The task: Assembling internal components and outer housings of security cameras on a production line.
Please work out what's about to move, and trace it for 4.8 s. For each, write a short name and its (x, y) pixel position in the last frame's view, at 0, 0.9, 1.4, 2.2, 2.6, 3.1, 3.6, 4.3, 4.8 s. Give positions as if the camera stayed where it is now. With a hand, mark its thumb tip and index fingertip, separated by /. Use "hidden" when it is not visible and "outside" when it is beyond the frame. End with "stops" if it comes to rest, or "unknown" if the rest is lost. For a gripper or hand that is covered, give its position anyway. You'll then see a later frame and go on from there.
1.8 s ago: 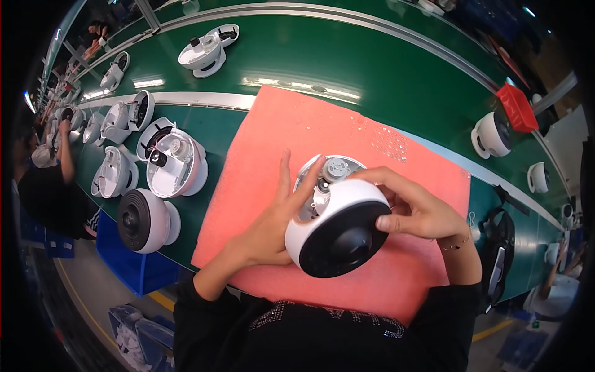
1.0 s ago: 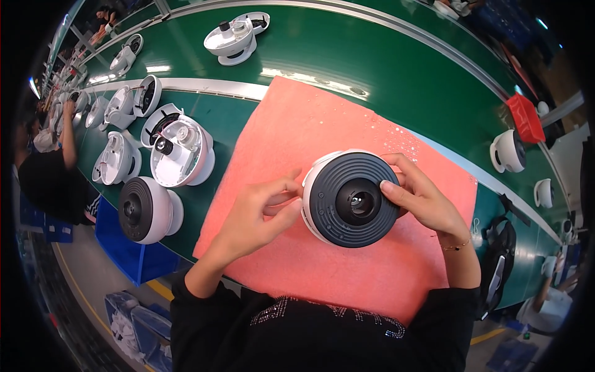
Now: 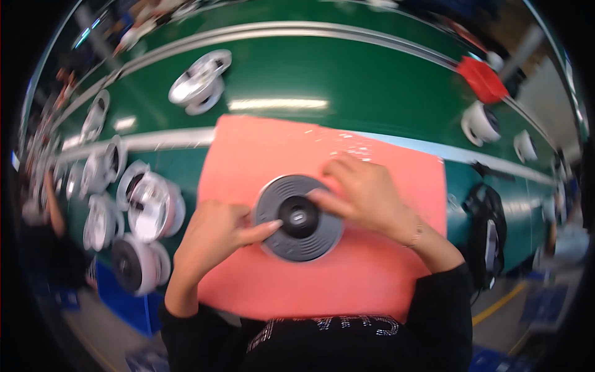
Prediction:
white dome security camera with black face: (297, 218) (303, 223) (323, 202) (283, 108) (383, 85) (425, 82) (394, 94) (413, 104) (413, 104)
white dome security camera with black face: (199, 84) (199, 84) (199, 84) (199, 84) (199, 84) (263, 81) (265, 79) (299, 122) (304, 197)
left hand: (274, 228)/(243, 233) (253, 226)/(231, 227) (291, 237)/(263, 167) (214, 146)/(231, 110) (296, 92)/(296, 95) (263, 91)/(257, 88) (230, 68)/(245, 76) (252, 74)/(271, 82) (304, 134)/(302, 135)
right hand: (316, 196)/(330, 180) (292, 239)/(280, 199) (297, 225)/(315, 153) (286, 187)/(314, 78) (385, 85)/(360, 88) (374, 100)/(424, 92) (397, 95)/(383, 98) (382, 177)/(380, 176) (362, 264)/(359, 234)

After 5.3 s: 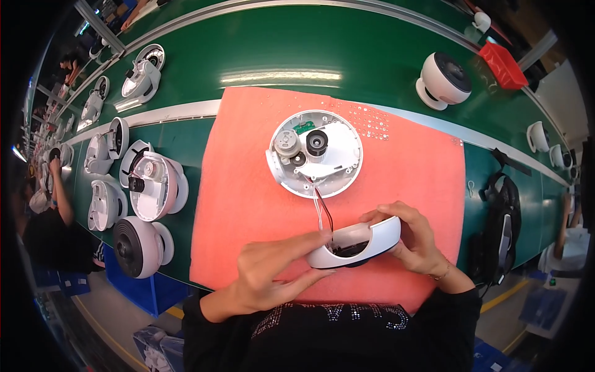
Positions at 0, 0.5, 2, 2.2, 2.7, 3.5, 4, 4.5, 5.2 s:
white dome security camera with black face: (321, 172) (320, 174) (314, 172) (311, 174) (292, 162) (262, 218) (255, 221) (260, 220) (259, 216)
left hand: (325, 271)/(324, 230) (314, 260)/(296, 212) (311, 259)/(307, 236) (277, 212)/(277, 191) (306, 203)/(310, 194) (281, 238)/(259, 227) (276, 218)/(245, 224) (279, 216)/(246, 222) (275, 216)/(247, 218)
right hand: (377, 251)/(376, 209) (380, 232)/(375, 191) (379, 245)/(382, 202) (388, 239)/(375, 215) (370, 137)/(353, 107) (322, 205)/(322, 171) (314, 155)/(337, 166) (310, 225)/(297, 185) (308, 219)/(291, 176)

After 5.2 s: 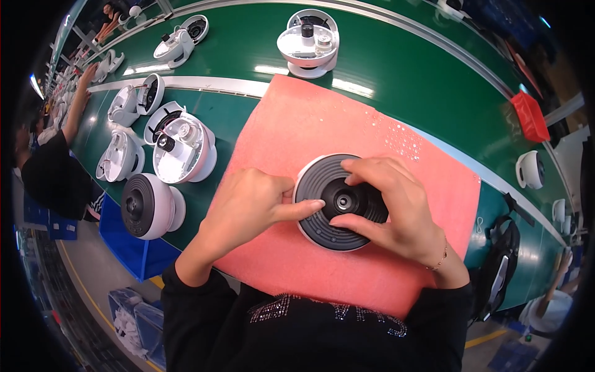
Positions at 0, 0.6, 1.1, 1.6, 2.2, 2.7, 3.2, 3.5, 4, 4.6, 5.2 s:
white dome security camera with black face: (340, 202) (348, 201) (380, 184) (369, 95) (418, 77) (421, 68) (464, 84) (493, 94) (483, 124) (515, 143) (515, 143)
white dome security camera with black face: (309, 46) (309, 46) (309, 46) (309, 46) (309, 46) (309, 46) (309, 46) (426, 79) (415, 90) (381, 125) (363, 241)
left hand: (311, 208)/(279, 204) (329, 239)/(314, 179) (338, 234)/(319, 140) (291, 130)/(299, 86) (383, 79)/(383, 76) (374, 80)/(374, 62) (403, 73)/(380, 51) (401, 85)/(385, 85) (364, 54)/(366, 74) (308, 59)/(318, 70) (383, 211)/(397, 207)
right hand: (350, 217)/(349, 174) (363, 201)/(369, 162) (369, 199)/(382, 136) (358, 158)/(394, 66) (426, 93)/(412, 84) (421, 99)/(430, 73) (454, 94)/(483, 97) (465, 103)/(512, 112) (481, 124)/(505, 145) (439, 184)/(447, 190) (387, 303)/(396, 272)

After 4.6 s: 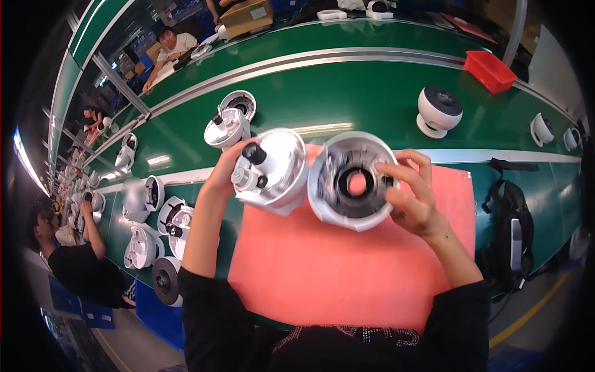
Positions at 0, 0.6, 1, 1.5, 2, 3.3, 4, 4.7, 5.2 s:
white dome security camera with black face: (293, 175) (336, 266) (328, 265) (344, 255) (341, 254) (338, 253) (334, 253) (331, 252) (330, 232)
left hand: (250, 140)/(263, 144) (333, 235)/(345, 228) (297, 278)/(305, 261) (291, 263)/(293, 250) (303, 267)/(281, 260) (305, 263)/(280, 270) (303, 263)/(279, 269) (298, 264)/(274, 268) (313, 277)/(289, 208)
right hand: (387, 191)/(390, 194) (374, 310)/(366, 281) (334, 263)/(333, 237) (350, 247)/(355, 234) (344, 226)/(365, 231) (339, 214)/(364, 222) (339, 273)/(308, 256) (329, 278)/(300, 251) (314, 261)/(329, 197)

